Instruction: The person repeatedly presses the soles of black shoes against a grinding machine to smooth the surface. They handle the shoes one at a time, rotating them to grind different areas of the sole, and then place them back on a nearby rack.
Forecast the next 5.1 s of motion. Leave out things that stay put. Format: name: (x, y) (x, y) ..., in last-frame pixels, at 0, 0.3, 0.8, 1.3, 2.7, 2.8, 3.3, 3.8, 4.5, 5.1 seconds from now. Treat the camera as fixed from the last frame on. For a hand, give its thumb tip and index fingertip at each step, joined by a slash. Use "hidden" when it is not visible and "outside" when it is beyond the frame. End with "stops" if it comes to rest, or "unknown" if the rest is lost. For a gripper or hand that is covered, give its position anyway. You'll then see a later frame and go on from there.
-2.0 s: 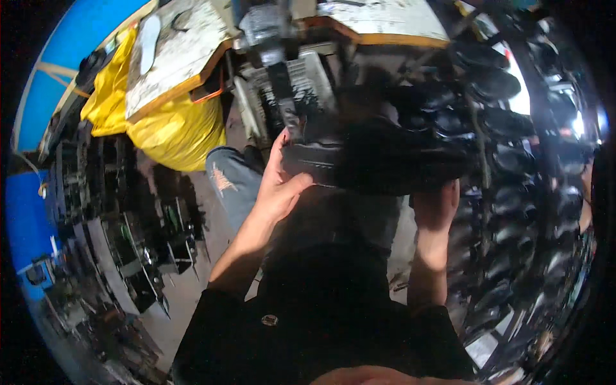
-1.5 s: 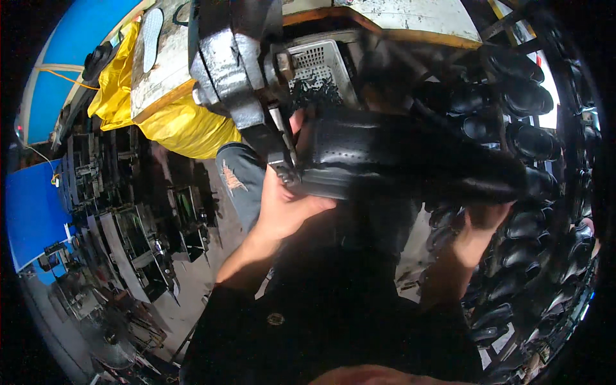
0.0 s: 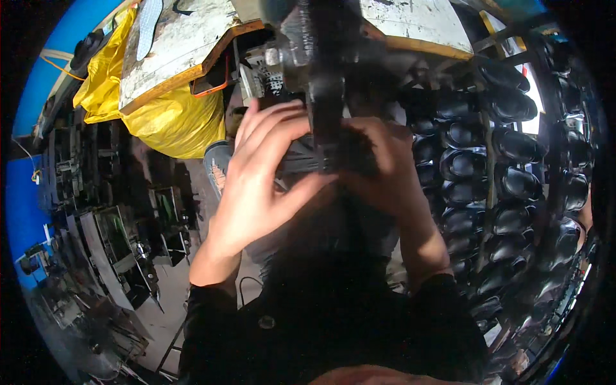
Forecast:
black leather shoe: (322, 154) (327, 156) (340, 149) (374, 141) (377, 145) (370, 143) (295, 148) (331, 155) (344, 155) (381, 142)
left hand: (318, 178)/(313, 124) (316, 176)/(308, 135) (317, 186)/(301, 135) (309, 179)/(290, 121) (266, 163)/(274, 129) (257, 164)/(266, 132) (198, 177)/(170, 149) (306, 185)/(308, 110) (325, 196)/(295, 132) (324, 190)/(297, 133)
right hand: (332, 171)/(342, 125) (334, 175)/(342, 122) (344, 171)/(350, 119) (412, 163)/(425, 106) (431, 183)/(459, 118) (423, 183)/(450, 116) (344, 187)/(366, 110) (335, 189)/(338, 107) (366, 189)/(375, 148) (443, 181)/(459, 128)

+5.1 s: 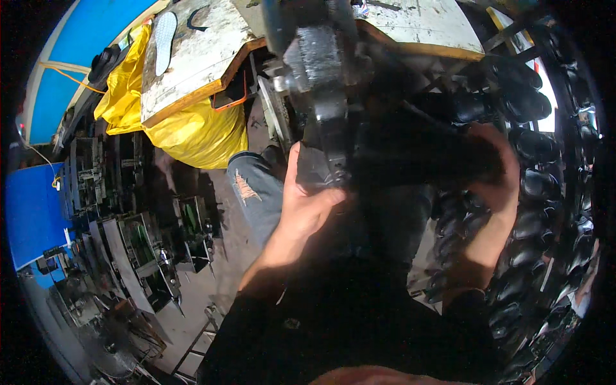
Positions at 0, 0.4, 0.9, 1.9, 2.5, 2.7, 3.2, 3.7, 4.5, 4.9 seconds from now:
black leather shoe: (399, 149) (485, 214) (524, 375) hidden hidden hidden hidden hidden hidden hidden
black leather shoe: hidden hidden hidden (532, 363) (394, 181) (407, 167) (388, 156) (324, 155) (343, 164) (346, 167)
left hand: (346, 197)/(318, 143) (336, 142)/(340, 142) (342, 155)/(342, 146) (372, 185)/(380, 171) (356, 214)/(330, 143) (371, 212)/(336, 124) (323, 196)/(283, 137) (262, 194)/(236, 138) (339, 187)/(325, 129) (333, 186)/(323, 151)
right hand: (461, 186)/(474, 132) (491, 275)/(518, 257) outside (504, 370)/(516, 378) (457, 202)/(457, 183) (459, 193)/(468, 169) (471, 174)/(475, 131) (413, 169)/(414, 123) (355, 180)/(365, 133) (348, 186)/(356, 135)

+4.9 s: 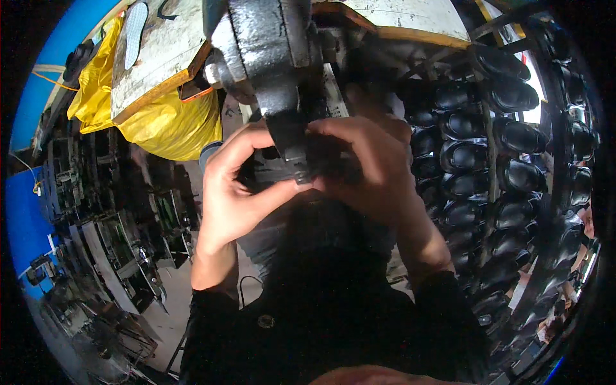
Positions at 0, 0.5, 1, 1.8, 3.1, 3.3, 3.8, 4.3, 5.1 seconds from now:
black leather shoe: (313, 162) (324, 150) (364, 143) (397, 147) (334, 150) (286, 153) (287, 157) (323, 155) (350, 146)
left hand: (299, 183)/(287, 145) (304, 193)/(291, 144) (302, 186)/(289, 137) (322, 186)/(308, 131) (214, 175)/(228, 147) (190, 184)/(193, 156) (289, 195)/(259, 110) (314, 191)/(284, 120) (317, 186)/(281, 131)
right hand: (316, 182)/(323, 126) (346, 179)/(347, 118) (405, 173)/(419, 107) (443, 172)/(474, 117) (387, 197)/(429, 108) (356, 194)/(387, 105) (322, 188)/(327, 106) (331, 178)/(352, 111) (406, 168)/(408, 128)

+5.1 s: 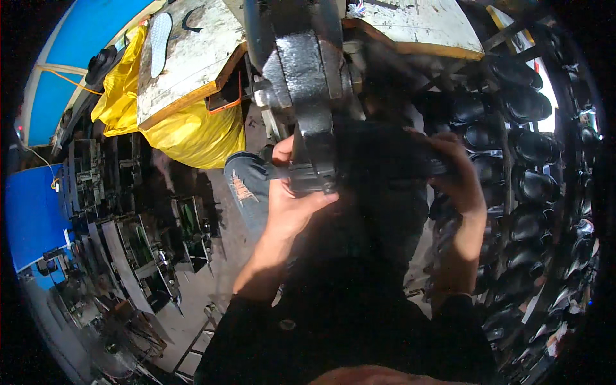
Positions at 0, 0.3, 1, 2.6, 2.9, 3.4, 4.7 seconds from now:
black leather shoe: (371, 159) (354, 160) (380, 162) (423, 168) (418, 163) (344, 173) (389, 224)
left hand: (339, 196)/(306, 144) (339, 198)/(306, 146) (341, 202)/(319, 166) (338, 190)/(307, 129) (313, 179)/(285, 131) (259, 167)/(261, 125) (342, 197)/(358, 144)
right hand: (423, 180)/(425, 141) (394, 188)/(391, 151) (438, 182)/(444, 147) (462, 186)/(500, 137) (453, 191)/(495, 133) (391, 223)/(420, 156) (405, 280)/(429, 246)

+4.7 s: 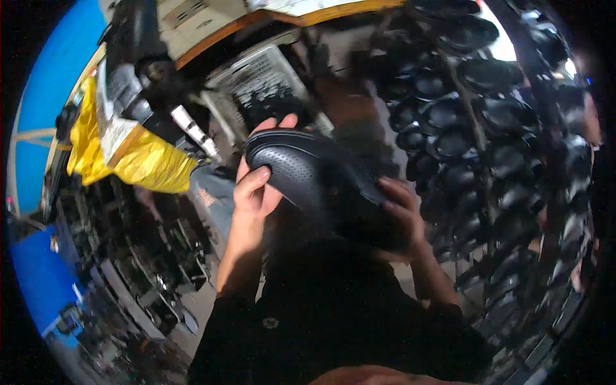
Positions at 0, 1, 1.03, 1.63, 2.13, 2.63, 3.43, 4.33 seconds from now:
black leather shoe: (327, 188) (545, 339) (545, 333) hidden hidden hidden hidden hidden
black leather shoe: hidden hidden hidden (541, 354) (348, 156) (334, 126) (255, 136) (235, 155)
left hand: (266, 172)/(274, 119) (388, 265)/(403, 253) (386, 263)/(402, 250) (391, 244)/(403, 226) (281, 185)/(264, 128) (289, 183)/(233, 117) (205, 196)/(186, 154) (237, 185)/(188, 135)
right hand: (374, 244)/(385, 200) (519, 349)/(531, 357) (517, 343)/(532, 348) unknown

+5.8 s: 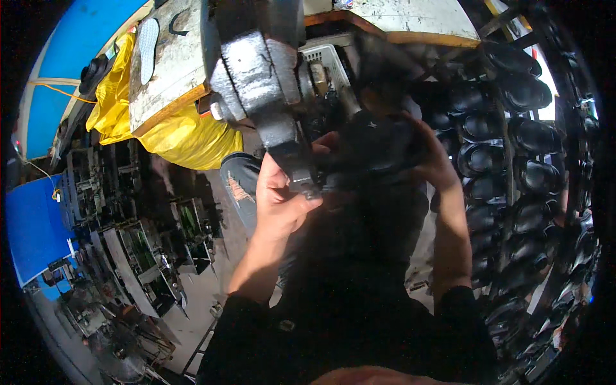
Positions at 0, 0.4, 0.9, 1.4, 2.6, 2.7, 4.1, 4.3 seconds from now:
black leather shoe: (368, 152) (365, 145) (386, 150) (388, 151) (297, 168) (308, 171) (378, 155) (373, 155)
left hand: (321, 203)/(299, 148) (303, 192)/(285, 146) (330, 201)/(307, 142) (294, 191)/(281, 142) (280, 208)/(216, 154) (301, 206)/(267, 133) (337, 207)/(309, 150) (332, 202)/(304, 150)
right hand: (406, 172)/(407, 118) (424, 164)/(433, 100) (432, 180)/(443, 114) (448, 177)/(465, 101) (341, 203)/(350, 119) (338, 202)/(343, 119) (446, 182)/(462, 128) (441, 186)/(454, 137)

